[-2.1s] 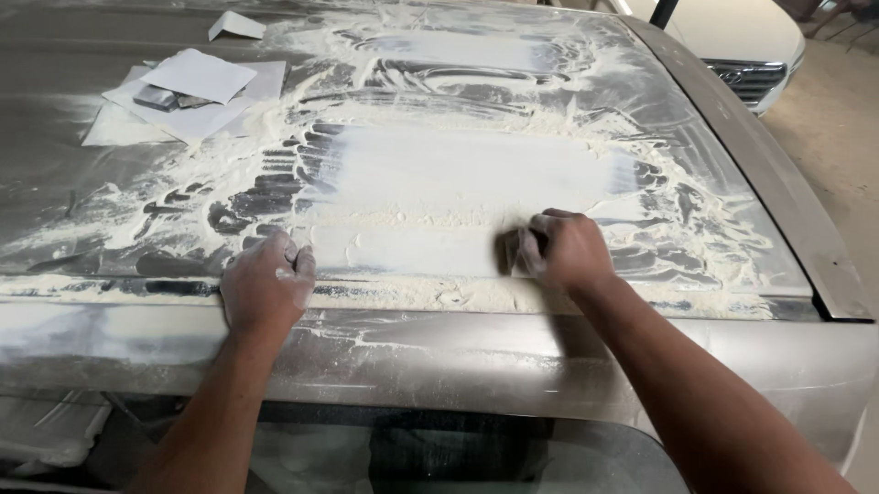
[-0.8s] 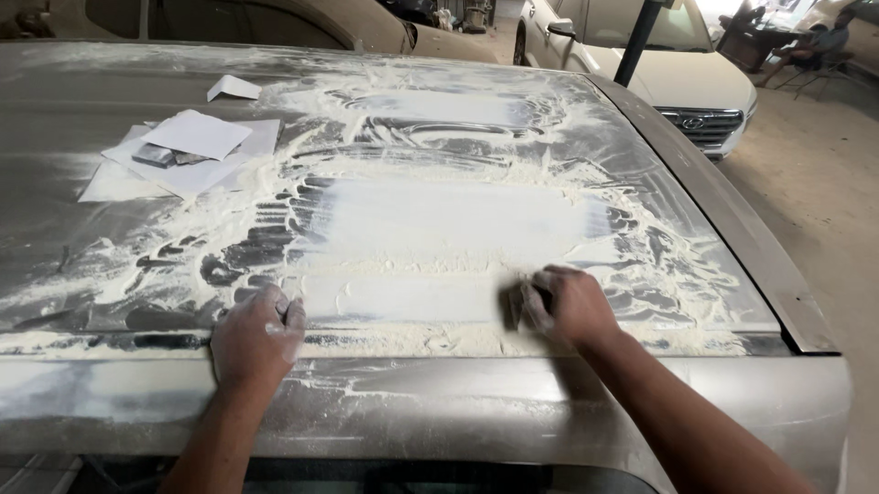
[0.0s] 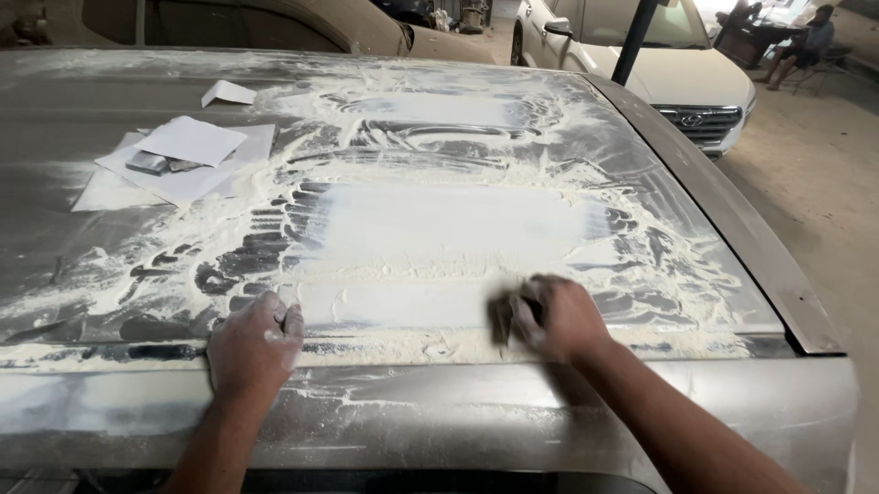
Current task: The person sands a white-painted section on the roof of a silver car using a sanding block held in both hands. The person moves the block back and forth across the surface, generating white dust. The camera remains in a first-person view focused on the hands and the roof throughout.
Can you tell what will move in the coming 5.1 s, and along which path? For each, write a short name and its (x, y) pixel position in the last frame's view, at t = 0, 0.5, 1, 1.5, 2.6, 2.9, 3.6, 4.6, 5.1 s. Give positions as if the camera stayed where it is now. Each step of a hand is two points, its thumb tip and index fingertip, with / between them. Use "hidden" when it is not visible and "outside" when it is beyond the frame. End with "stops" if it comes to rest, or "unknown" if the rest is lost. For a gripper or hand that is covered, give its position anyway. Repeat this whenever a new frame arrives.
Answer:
dark sanding block wrapped in sandpaper: (508, 316) (492, 326) (446, 298) (420, 298) (368, 294) (360, 312) (324, 331) (321, 304) (395, 333)
left hand: (298, 312)/(278, 311) (299, 311)/(282, 322) (301, 307)/(283, 317) (304, 309)/(290, 320) (302, 303)/(291, 313) (274, 288)/(267, 309) (234, 311)/(226, 330) stops
right hand: (519, 308)/(520, 292) (487, 297)/(493, 290) (465, 298)/(468, 295) (438, 303)/(446, 298) (389, 295)/(402, 297) (363, 294)/(376, 309) (315, 302)/(327, 305) (339, 298)/(344, 298) (391, 313)/(393, 316)

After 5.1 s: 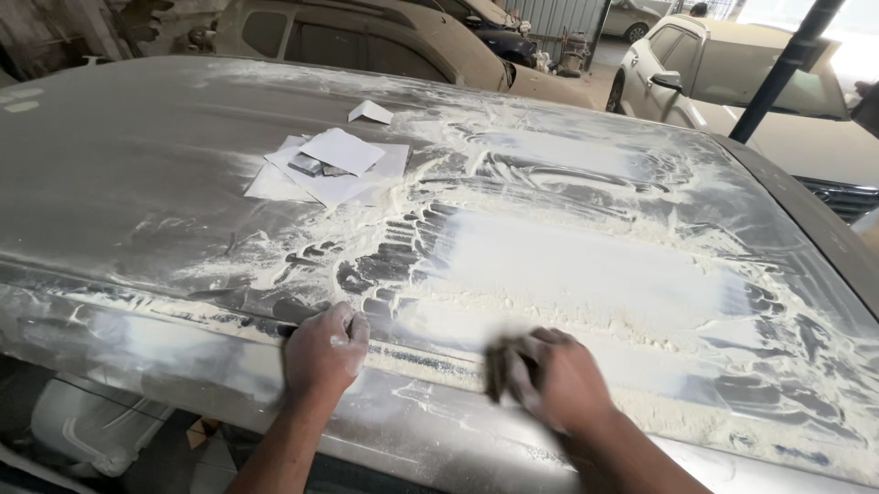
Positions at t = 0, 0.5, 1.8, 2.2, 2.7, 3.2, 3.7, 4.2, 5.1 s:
dark sanding block wrapped in sandpaper: (505, 368) (546, 376) (598, 352) (614, 360) (635, 401) (605, 370) (581, 348) (561, 377) (521, 344)
right hand: (506, 347)/(504, 350) (547, 352)/(544, 354) (620, 356)/(625, 346) (641, 370)/(644, 352) (647, 374)/(650, 361) (620, 364)/(623, 355) (595, 352)/(604, 330) (566, 351)/(573, 339) (536, 343)/(541, 333)

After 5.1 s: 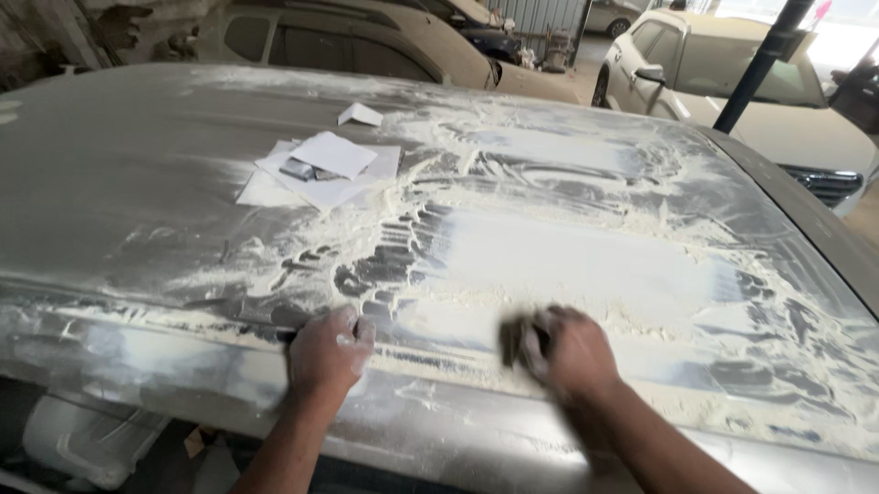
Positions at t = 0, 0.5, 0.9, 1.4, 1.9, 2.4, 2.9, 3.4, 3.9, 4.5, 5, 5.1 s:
dark sanding block wrapped in sandpaper: (518, 340) (750, 379) outside (825, 436) (605, 366) (564, 338) (590, 359) (586, 340) (589, 345) (589, 330) (589, 331) (593, 315)
left hand: (366, 323)/(352, 331) (532, 370)/(478, 311) (726, 424)/(660, 342) (603, 376)/(560, 319) (486, 329)/(440, 288) (571, 357)/(559, 304) (581, 399)/(570, 329) (561, 363)/(574, 310) (562, 366)/(584, 310) (575, 368)/(578, 298) (559, 344)/(585, 297) (575, 338)/(583, 287)
right hand: (533, 338)/(537, 328) (785, 368)/(770, 364) outside (876, 426)/(851, 420) (614, 348)/(614, 359) (580, 326)/(579, 319) (622, 414)/(614, 347) (617, 350)/(608, 322) (624, 361)/(607, 314) (598, 363)/(597, 285) (608, 353)/(598, 303) (611, 340)/(601, 287)

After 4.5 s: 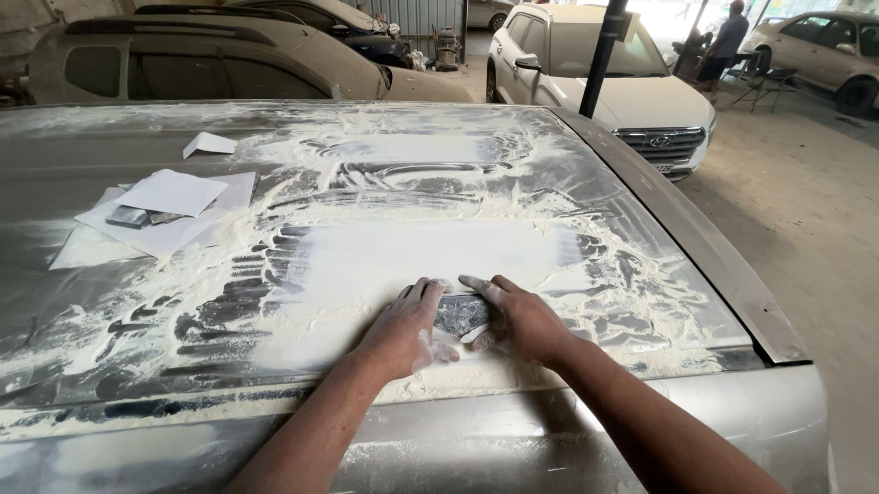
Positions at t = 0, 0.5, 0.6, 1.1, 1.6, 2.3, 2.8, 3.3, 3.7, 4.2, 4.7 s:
dark sanding block wrapped in sandpaper: (460, 317) (461, 317) (462, 301) (465, 303) (478, 334) (489, 317) (491, 319) (481, 309) (460, 326) (439, 329) (414, 307)
left hand: (451, 356)/(444, 289) (436, 336)/(451, 287) (448, 327)/(448, 278) (449, 340)/(451, 290) (456, 349)/(463, 300) (477, 338)/(476, 290) (478, 339)/(480, 292) (458, 341)/(464, 292) (438, 344)/(448, 292) (403, 355)/(429, 296) (390, 346)/(404, 296)
right hand: (476, 345)/(459, 273) (481, 333)/(465, 290) (483, 321)/(465, 274) (486, 327)/(463, 280) (500, 336)/(476, 294) (511, 329)/(497, 292) (510, 343)/(490, 288) (500, 330)/(481, 288) (482, 346)/(459, 295) (466, 351)/(441, 297) (433, 343)/(416, 288)

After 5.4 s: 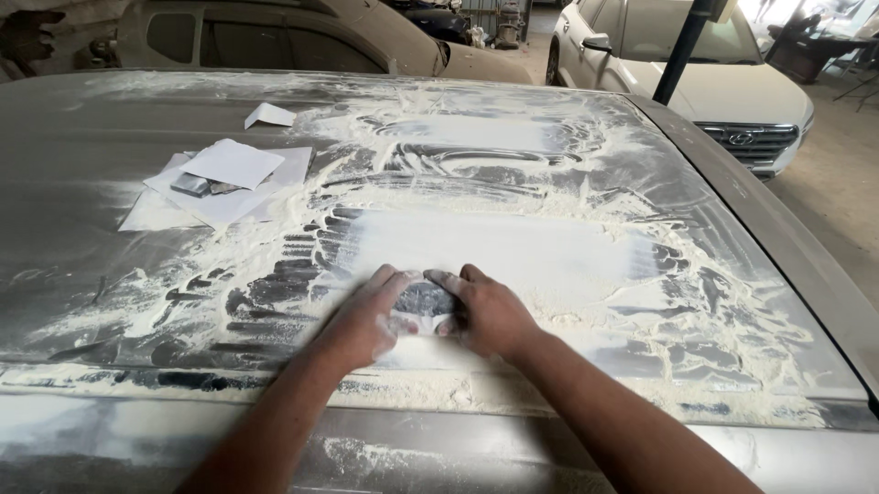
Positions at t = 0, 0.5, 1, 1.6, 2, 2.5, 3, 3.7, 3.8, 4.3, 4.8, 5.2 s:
dark sanding block wrapped in sandpaper: (423, 302) (385, 322) (358, 346) (335, 309) (346, 316) (401, 348) (437, 304) (805, 331) (848, 350) (712, 365) (490, 333) (478, 343)
left hand: (408, 344)/(416, 297) (373, 348)/(377, 296) (328, 346)/(354, 291) (308, 349)/(336, 290) (331, 347)/(343, 298) (367, 362)/(387, 303) (400, 336)/(428, 286) (526, 374)/(457, 312) (585, 387)/(516, 313) (580, 393)/(542, 324) (378, 351)/(334, 305) (442, 368)/(395, 308)
right hand: (453, 338)/(442, 279) (418, 348)/(393, 289) (381, 358)/(366, 296) (367, 341)/(349, 282) (375, 341)/(355, 282) (413, 361)/(393, 296) (457, 336)/(451, 279) (780, 371)/(828, 348) (818, 393)/(873, 372) (727, 407)/(738, 354) (510, 345)/(511, 312) (473, 372)/(461, 307)

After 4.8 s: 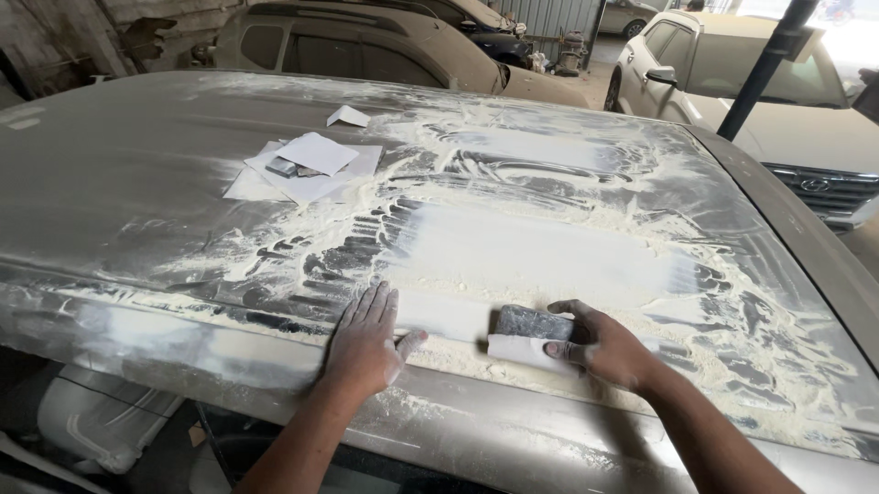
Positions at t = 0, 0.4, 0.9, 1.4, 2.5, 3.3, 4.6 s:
dark sanding block wrapped in sandpaper: (530, 335) (519, 340) (514, 336) (515, 339) (440, 296) (398, 301) (421, 309)
left hand: (425, 335)/(390, 290) (482, 358)/(445, 299) (362, 323)/(347, 312) (308, 323)/(296, 322) (307, 317)/(296, 330) stops
right hand: (549, 347)/(552, 319) (511, 366)/(505, 305) (507, 353)/(505, 315) (510, 338)/(499, 330) (439, 314)/(444, 291) (407, 298)/(418, 300) (429, 307)/(438, 308)

